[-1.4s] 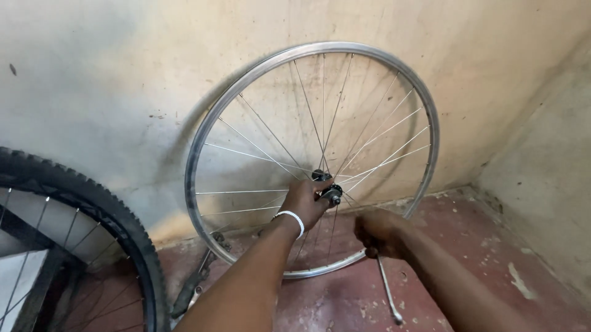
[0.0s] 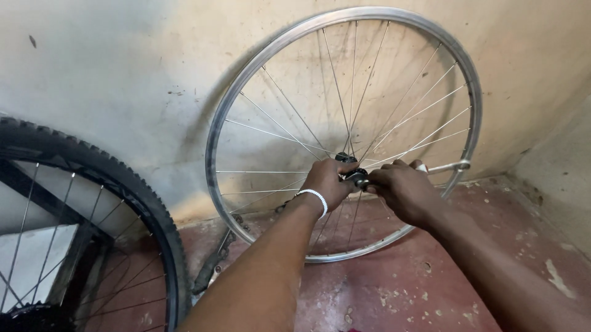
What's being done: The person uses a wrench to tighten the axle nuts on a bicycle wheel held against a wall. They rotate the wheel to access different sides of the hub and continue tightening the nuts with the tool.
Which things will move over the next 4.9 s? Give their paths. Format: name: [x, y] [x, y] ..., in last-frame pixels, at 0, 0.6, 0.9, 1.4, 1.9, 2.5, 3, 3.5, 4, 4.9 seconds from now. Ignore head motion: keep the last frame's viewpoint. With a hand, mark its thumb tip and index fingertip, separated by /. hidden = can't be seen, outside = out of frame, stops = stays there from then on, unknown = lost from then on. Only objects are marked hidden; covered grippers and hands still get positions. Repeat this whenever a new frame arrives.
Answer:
silver combination wrench: [420, 172] [412, 187] [379, 219] [340, 226] [356, 230] [411, 191] [399, 196] [353, 216] [374, 212] [373, 205]
black-handled cone wrench: [284, 206] [283, 207] [285, 208] [289, 198] [290, 202] [287, 196] [288, 196] [287, 205] [306, 224] [346, 190]
left hand: [350, 185]/[359, 164] [350, 185]/[360, 165] [347, 183]/[358, 165] [343, 185]/[360, 173] [348, 182]/[360, 167] [350, 180]/[361, 166] [352, 184]/[364, 166] [352, 185]/[366, 167] [359, 200]/[344, 170] [374, 209]/[356, 179]
right hand: [376, 192]/[370, 190] [373, 192]/[370, 194] [359, 190]/[352, 196] [356, 194]/[348, 200] [361, 198]/[351, 202] [365, 186]/[367, 191] [368, 185]/[365, 184] [366, 191]/[359, 195] [384, 193]/[380, 205] [377, 187]/[371, 191]

